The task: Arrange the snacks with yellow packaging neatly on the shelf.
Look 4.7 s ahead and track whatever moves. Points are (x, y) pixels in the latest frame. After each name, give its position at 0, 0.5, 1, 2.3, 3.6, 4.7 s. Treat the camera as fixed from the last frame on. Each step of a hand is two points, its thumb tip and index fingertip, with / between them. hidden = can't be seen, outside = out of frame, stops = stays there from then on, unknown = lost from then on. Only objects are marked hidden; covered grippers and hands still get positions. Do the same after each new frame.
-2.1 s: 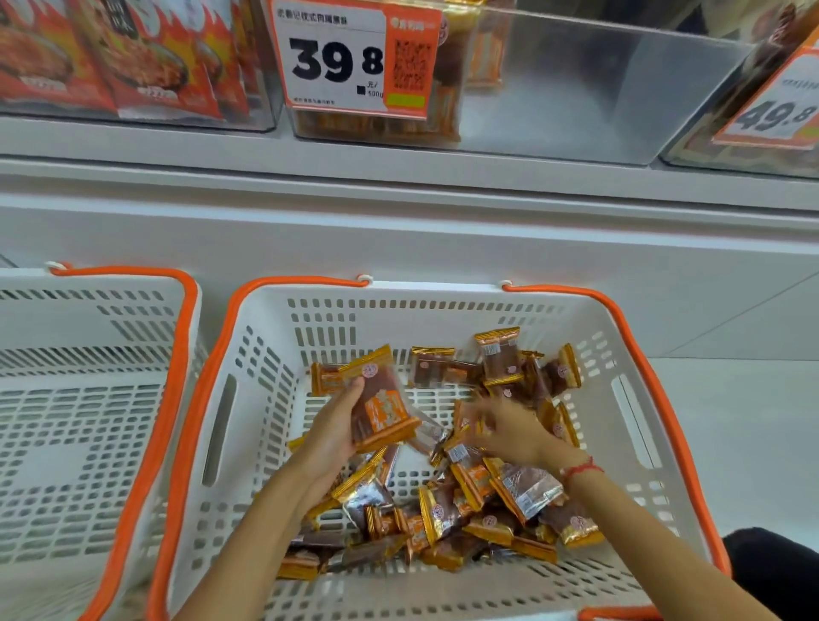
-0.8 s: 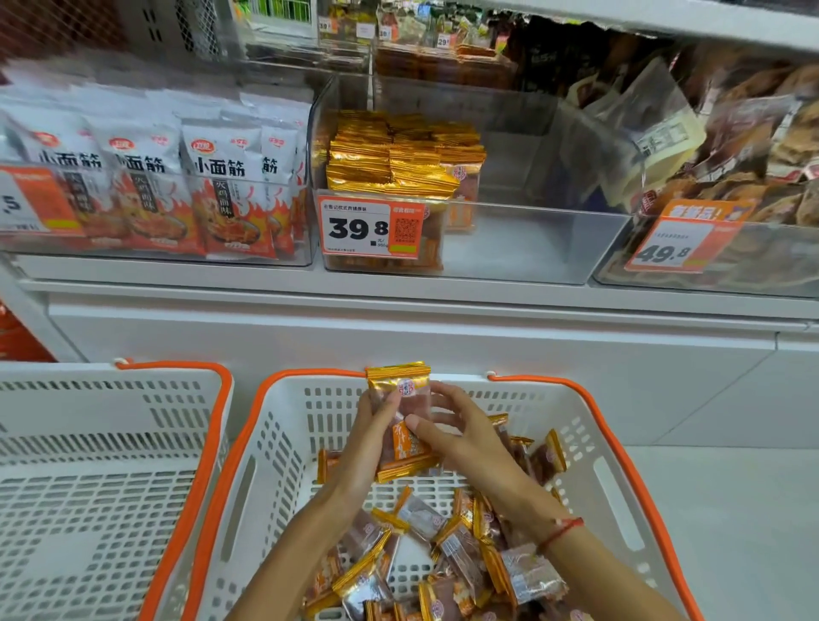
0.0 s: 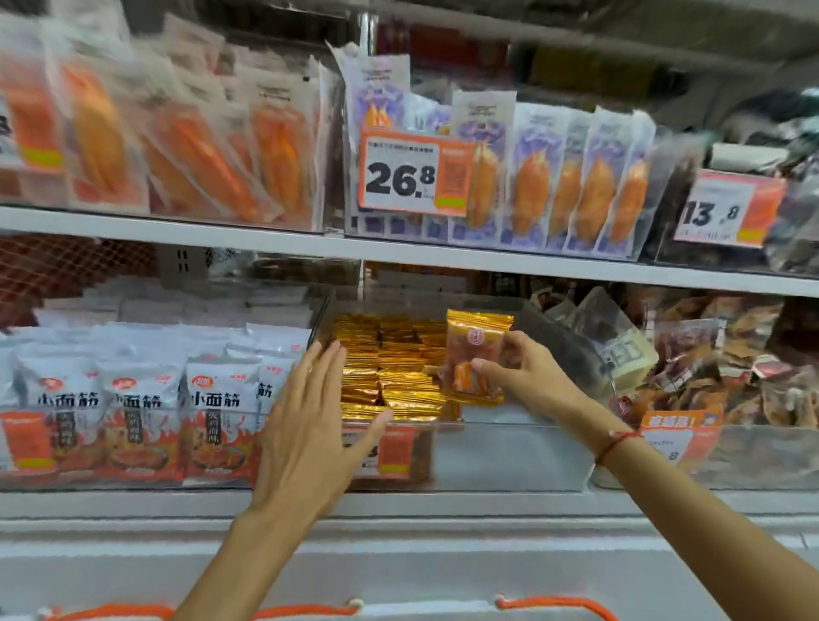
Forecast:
stack of yellow-edged brown snack packets: (475, 356) (452, 390) (455, 400) (450, 408) stops
left hand: (389, 407)/(341, 344) (393, 416)/(328, 348) (390, 433)/(304, 354) outside outside outside
right hand: (463, 366)/(481, 344) (453, 395)/(445, 346) (452, 395)/(468, 392) outside outside outside

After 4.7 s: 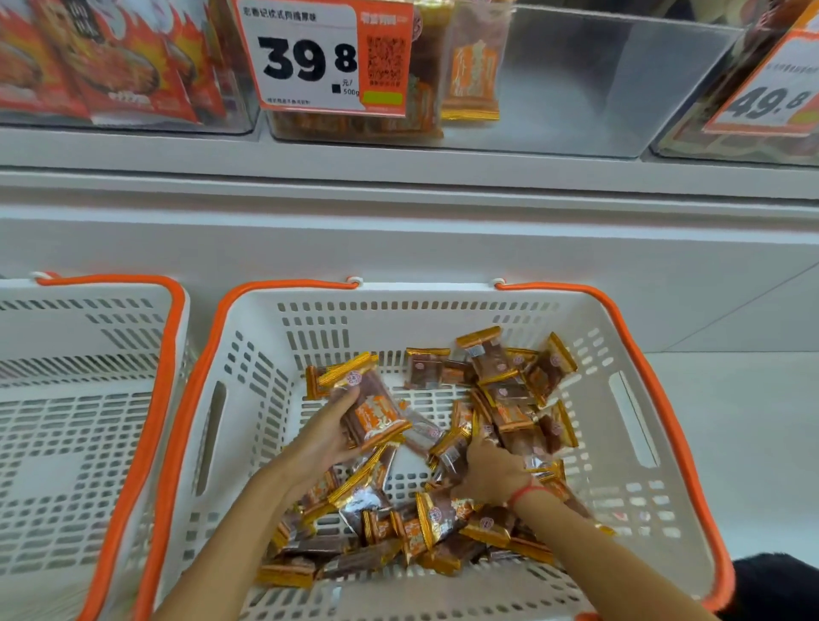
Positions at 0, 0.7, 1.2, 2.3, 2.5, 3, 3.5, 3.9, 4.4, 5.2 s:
stack of yellow-edged brown snack packets: (366, 403) (387, 354) (444, 309) (487, 58) (490, 68) (489, 76) stops
stack of yellow-edged brown snack packets: hidden hidden hidden hidden hidden hidden (368, 441) (353, 387) (381, 374) (359, 403)
yellow-edged brown snack packet: hidden hidden hidden hidden hidden hidden (415, 428) (427, 408) (435, 363) hidden
left hand: (359, 388)/(373, 388) (396, 348)/(389, 326) (431, 292)/(449, 270) (443, 5)/outside (440, 13)/outside (395, 47)/outside (346, 445)/(364, 410) (368, 403)/(352, 378) (389, 358)/(385, 355) (354, 392)/(367, 396)
right hand: (483, 474)/(477, 470) (520, 417)/(490, 399) (444, 251)/(461, 205) (484, 40)/(477, 5) (489, 13)/outside outside (430, 428)/(428, 399) (419, 417)/(422, 398) (443, 367)/(427, 358) (445, 510)/(435, 485)

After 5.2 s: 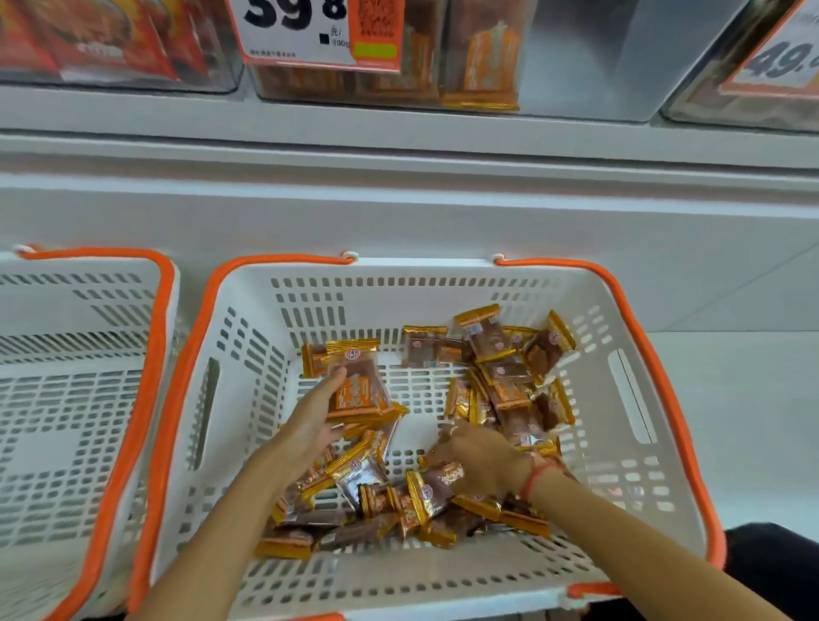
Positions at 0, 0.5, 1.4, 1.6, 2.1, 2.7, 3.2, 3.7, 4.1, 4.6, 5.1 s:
stack of yellow-edged brown snack packets: (354, 380) (340, 374) outside outside outside outside outside outside stops
stack of yellow-edged brown snack packets: hidden hidden hidden hidden hidden hidden hidden hidden hidden (388, 411) (386, 363)
yellow-edged brown snack packet: hidden hidden hidden hidden hidden hidden hidden hidden hidden (468, 419) (432, 435)
left hand: (350, 369)/(363, 373) (331, 363)/(348, 365) outside outside outside outside outside outside (386, 341)/(394, 334) (410, 389)/(401, 371) (387, 353)/(385, 348)
right hand: (441, 485)/(432, 461) (437, 505)/(427, 471) outside outside outside outside outside outside (499, 358)/(481, 341) (457, 377)/(464, 391) (432, 435)/(450, 398)

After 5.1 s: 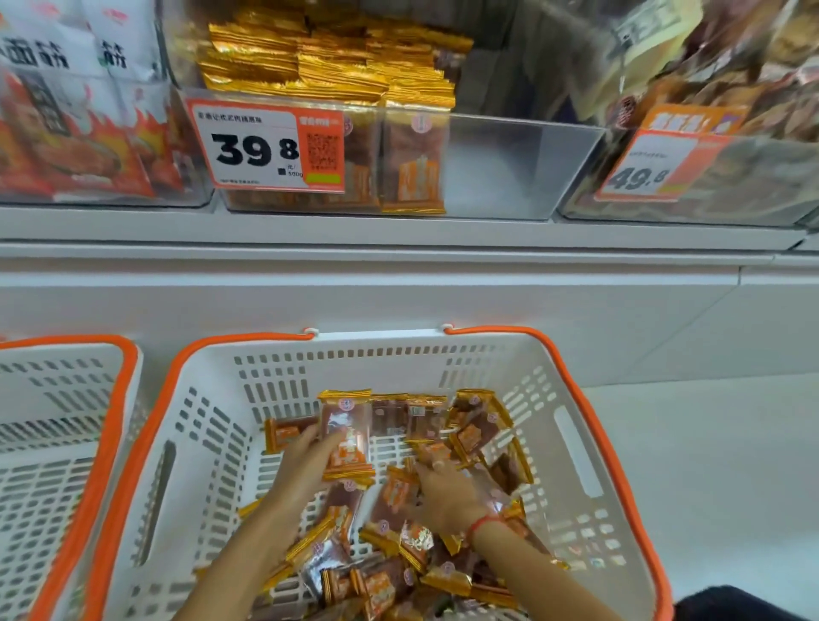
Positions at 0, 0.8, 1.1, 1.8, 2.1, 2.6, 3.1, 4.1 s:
stack of yellow-edged brown snack packets: (346, 433) (334, 408) (357, 418) (371, 400) (351, 433) (364, 403) (373, 386) (481, 41)
yellow-edged brown snack packet: (397, 506) (394, 397) (375, 402) hidden hidden hidden hidden hidden
yellow-edged brown snack packet: hidden (476, 496) (476, 496) (476, 496) (470, 486) (404, 388) hidden hidden
left hand: (346, 423)/(345, 418) (328, 389)/(327, 379) (352, 390)/(378, 392) (373, 385)/(375, 392) (342, 418)/(350, 418) (366, 379)/(358, 378) (359, 355)/(380, 373) (430, 57)/(409, 63)
right hand: (396, 506)/(414, 464) (402, 391)/(403, 401) (387, 391)/(399, 394) (406, 407)/(404, 427) (482, 524)/(490, 509) (410, 388)/(397, 397) (365, 363)/(356, 279) (466, 49)/(487, 42)

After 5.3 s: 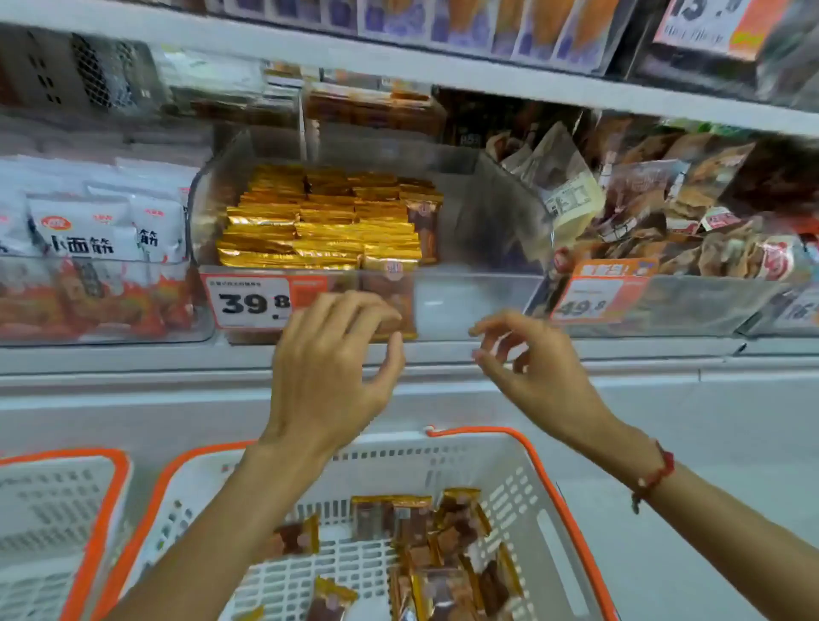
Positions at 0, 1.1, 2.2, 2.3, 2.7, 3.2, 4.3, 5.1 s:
stack of yellow-edged brown snack packets: hidden (365, 553) (357, 550) (359, 545) (363, 539) (343, 525) (464, 200) (427, 247)
left hand: (394, 330)/(393, 316) (373, 518)/(385, 550) (338, 537)/(356, 528) (340, 532)/(354, 521) (351, 530)/(362, 523) (325, 522)/(326, 515) (417, 248)/(401, 214) (414, 243)/(398, 217)
right hand: (475, 352)/(470, 337) (377, 543)/(367, 548) (394, 520)/(410, 497) (406, 512)/(405, 496) (410, 502)/(405, 485) (444, 550)/(443, 535) (453, 212)/(482, 151) (425, 260)/(426, 242)

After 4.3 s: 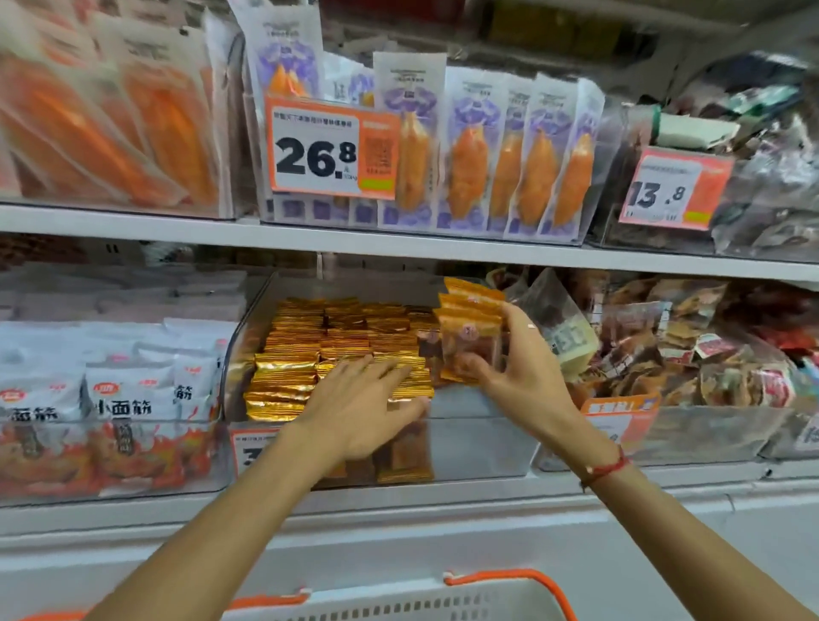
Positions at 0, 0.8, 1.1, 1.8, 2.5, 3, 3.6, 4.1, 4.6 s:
stack of yellow-edged brown snack packets: (470, 333) (437, 367) (445, 370) (445, 370) (445, 370) (445, 370) (445, 370) hidden hidden
stack of yellow-edged brown snack packets: hidden hidden hidden outside outside outside outside (488, 385) (442, 372)
left hand: (430, 393)/(413, 353) (427, 388)/(411, 357) (403, 506)/(403, 492) outside outside outside outside (486, 385)/(468, 345) (437, 395)/(414, 362)
right hand: (462, 357)/(485, 302) (436, 389)/(436, 369) (473, 508)/(475, 484) outside outside outside outside (483, 394)/(472, 347) (443, 382)/(438, 346)

